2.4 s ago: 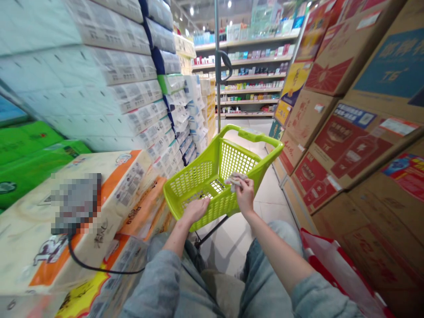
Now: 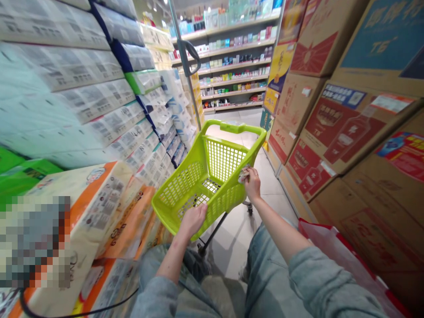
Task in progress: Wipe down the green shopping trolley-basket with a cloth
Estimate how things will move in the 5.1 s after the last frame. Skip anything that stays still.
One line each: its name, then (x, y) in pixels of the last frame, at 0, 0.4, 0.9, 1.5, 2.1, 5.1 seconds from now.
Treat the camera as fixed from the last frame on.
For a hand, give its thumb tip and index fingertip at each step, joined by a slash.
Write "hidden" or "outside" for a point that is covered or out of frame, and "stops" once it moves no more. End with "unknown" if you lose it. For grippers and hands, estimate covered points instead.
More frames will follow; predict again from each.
crumpled grey cloth: (244, 176) (244, 185) (222, 192) (236, 165) (212, 192) (226, 168)
left hand: (205, 204)/(206, 213) (206, 203)/(207, 211) (207, 199)/(208, 205) (202, 204)/(206, 202) (203, 206)/(206, 202) (208, 204)/(210, 200)
right hand: (246, 177)/(242, 171) (246, 185)/(242, 178) (225, 194)/(222, 190) (239, 167)/(235, 158) (217, 191)/(210, 187) (229, 168)/(224, 170)

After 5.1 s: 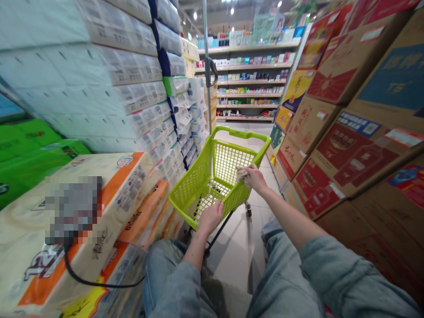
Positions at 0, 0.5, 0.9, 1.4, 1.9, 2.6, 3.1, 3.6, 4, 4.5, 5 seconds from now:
green shopping trolley-basket: (218, 178) (217, 177) (217, 175) (216, 174) (216, 173) (216, 172) stops
crumpled grey cloth: (242, 174) (228, 190) (236, 177) (223, 205) (230, 190) (227, 192) (233, 182) (228, 192) (221, 214) (226, 196) (224, 198)
left hand: (222, 205)/(222, 202) (222, 206)/(219, 200) (211, 207)/(207, 218) (213, 206)/(208, 217) (214, 204)/(209, 216) (215, 202)/(209, 214) (215, 202)/(210, 213) (214, 201)/(209, 212) (216, 200)/(211, 211) stops
right hand: (245, 175)/(240, 176) (232, 191)/(225, 188) (239, 177)/(234, 174) (228, 202)/(220, 195) (230, 189)/(228, 190) (228, 197)/(226, 190) (233, 187)/(231, 179) (229, 196)/(226, 186) (223, 214)/(221, 207) (226, 196)/(225, 195) unknown

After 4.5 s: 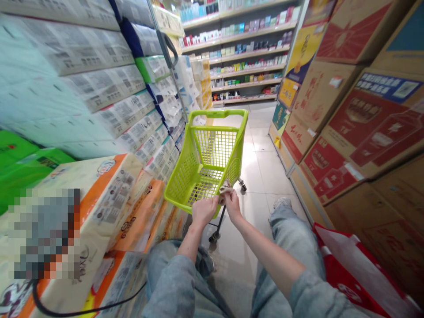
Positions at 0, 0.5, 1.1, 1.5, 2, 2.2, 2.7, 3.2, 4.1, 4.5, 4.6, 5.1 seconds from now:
green shopping trolley-basket: (209, 164) (208, 164) (208, 163) (210, 164) (222, 164) (224, 164) (223, 167) (217, 169) (221, 168) stops
crumpled grey cloth: (225, 191) (223, 193) (222, 196) (226, 189) (249, 180) (250, 194) (240, 178) (228, 208) (244, 205) (248, 207) (250, 200) (241, 217)
left hand: (217, 197)/(213, 205) (217, 198)/(212, 207) (216, 196)/(214, 204) (220, 196)/(217, 205) (247, 194)/(241, 202) (242, 190)/(239, 197) (215, 199)/(213, 203) (209, 204)/(208, 206) (222, 200)/(220, 206) (223, 201)/(221, 207) stops

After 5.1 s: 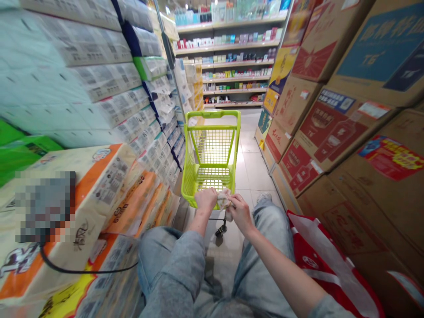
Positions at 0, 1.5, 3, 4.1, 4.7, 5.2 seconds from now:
crumpled grey cloth: (225, 201) (242, 185) (247, 194) (251, 187) (252, 191) (249, 195)
left hand: (212, 190)/(211, 194) (205, 188)/(199, 195) (219, 186)/(216, 194) (225, 191)/(216, 195) (232, 193)/(221, 196) (240, 193)/(230, 198)
right hand: (231, 204)/(223, 198) (250, 184)/(242, 182) (250, 192)/(249, 191) (253, 183)/(252, 180) (251, 192)/(248, 189) (247, 195)/(245, 192)

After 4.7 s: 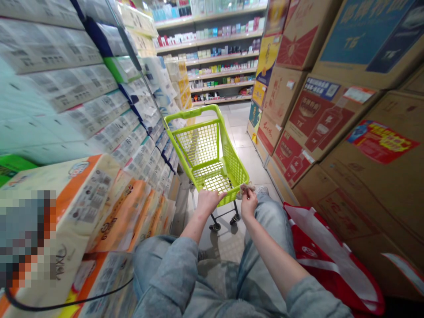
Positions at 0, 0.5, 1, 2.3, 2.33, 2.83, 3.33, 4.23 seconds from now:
crumpled grey cloth: (246, 189) (243, 194) (246, 193) (234, 199) (233, 200) (235, 199) (231, 202) hidden
left hand: (225, 193)/(215, 198) (234, 193)/(224, 199) (236, 195)/(228, 199) (220, 187)/(217, 193) (220, 187)/(217, 193) (222, 187)/(219, 193) stops
right hand: (245, 191)/(243, 188) (242, 194)/(240, 191) (245, 191)/(244, 191) (235, 196)/(234, 195) (235, 196)/(235, 195) (236, 194)/(233, 197) (233, 197)/(232, 201) unknown

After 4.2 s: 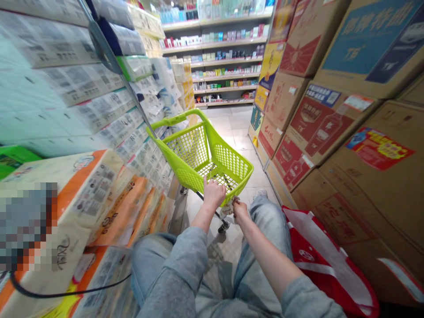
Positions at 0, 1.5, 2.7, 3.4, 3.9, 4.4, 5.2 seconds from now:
green shopping trolley-basket: (203, 161) (205, 162) (204, 163) (200, 163) (195, 167) (192, 169) (185, 172)
crumpled grey cloth: hidden (237, 181) (241, 187) (257, 178) (253, 185) (250, 187) (228, 184)
left hand: (225, 186)/(222, 191) (230, 186)/(228, 189) (223, 183)/(217, 180) (229, 180)/(224, 178) (229, 180)/(224, 179) (227, 181)/(224, 176) (216, 181)/(211, 184)

